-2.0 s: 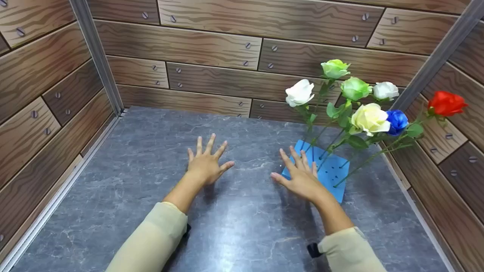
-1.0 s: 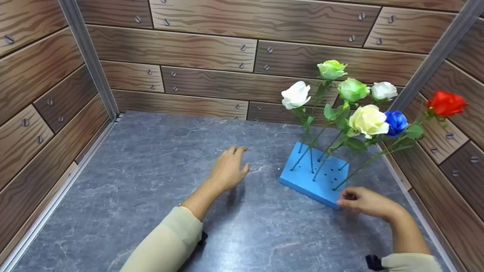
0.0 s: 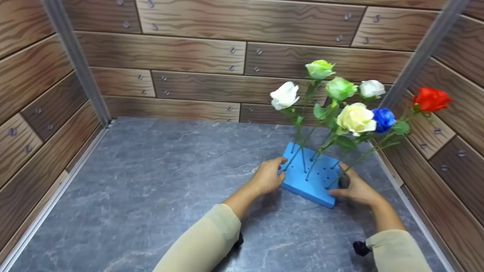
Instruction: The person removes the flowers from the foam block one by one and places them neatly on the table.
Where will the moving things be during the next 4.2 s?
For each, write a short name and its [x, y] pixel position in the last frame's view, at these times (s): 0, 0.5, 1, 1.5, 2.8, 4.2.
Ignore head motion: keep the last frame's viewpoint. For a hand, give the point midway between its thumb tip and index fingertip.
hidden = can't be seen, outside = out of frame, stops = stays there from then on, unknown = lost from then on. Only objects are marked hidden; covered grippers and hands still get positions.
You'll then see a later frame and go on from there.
light green rose: [323, 118] [323, 118] [323, 118] [320, 117] [297, 99] [276, 106]
left hand: [291, 168] [296, 165] [297, 165] [297, 164] [290, 148] [276, 148]

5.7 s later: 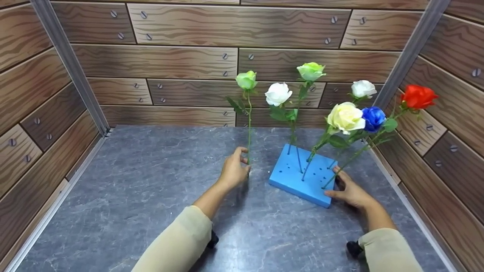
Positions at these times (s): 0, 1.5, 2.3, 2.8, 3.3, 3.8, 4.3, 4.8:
light green rose: [250, 117] [248, 144] [253, 164] stops
left hand: [256, 163] [258, 188] [262, 199] [264, 202] [263, 205] [263, 206] [271, 197] [289, 189]

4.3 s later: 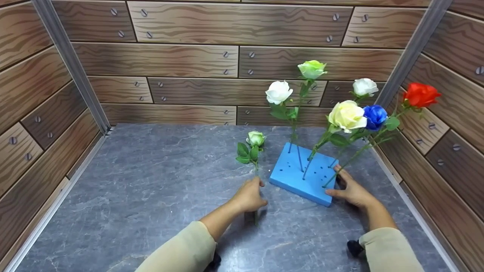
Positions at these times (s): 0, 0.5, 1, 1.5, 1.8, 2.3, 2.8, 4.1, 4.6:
pale yellow rose: [327, 134] [327, 134] [327, 134] [327, 134] [327, 134] [330, 144] [325, 139] [310, 125] [305, 124]
left hand: [271, 196] [289, 187] [301, 177] [308, 174] [309, 174] [312, 177] [311, 175] [308, 167] [307, 169]

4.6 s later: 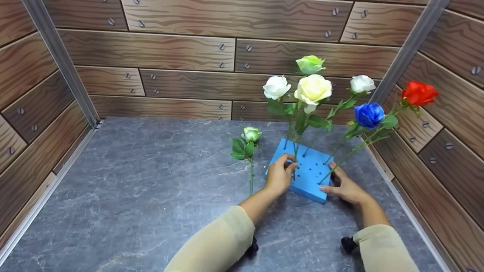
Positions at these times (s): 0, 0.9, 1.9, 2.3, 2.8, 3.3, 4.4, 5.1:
pale yellow rose: [302, 121] [289, 123] [279, 122] [271, 122] [260, 121] [249, 125] [232, 143] [232, 155]
left hand: [303, 166] [292, 171] [283, 172] [279, 171] [270, 172] [257, 174] [239, 184] [237, 191]

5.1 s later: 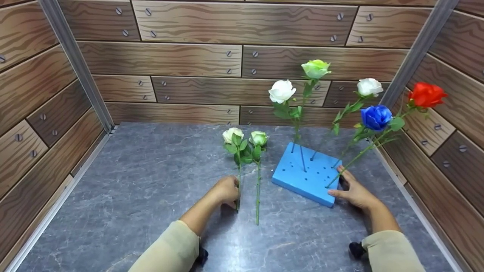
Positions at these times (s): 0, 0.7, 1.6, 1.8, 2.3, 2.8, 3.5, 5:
large white rose: [296, 122] [296, 122] [296, 122] [296, 122] [296, 122] [296, 122] [296, 122] [297, 132]
left hand: [244, 194] [244, 201] [259, 185] [269, 179] [289, 169] [305, 169] [309, 163] [312, 163]

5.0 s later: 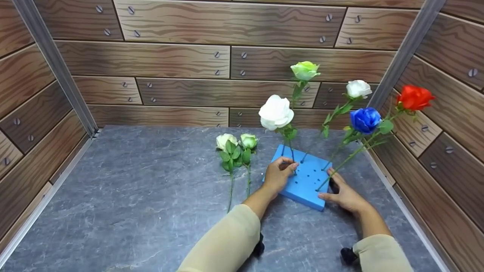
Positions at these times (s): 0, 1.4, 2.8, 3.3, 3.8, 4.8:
large white rose: [287, 134] [263, 127] [271, 110] [272, 114] [267, 116] [250, 117]
left hand: [302, 166] [295, 162] [284, 161] [279, 166] [272, 168] [259, 170]

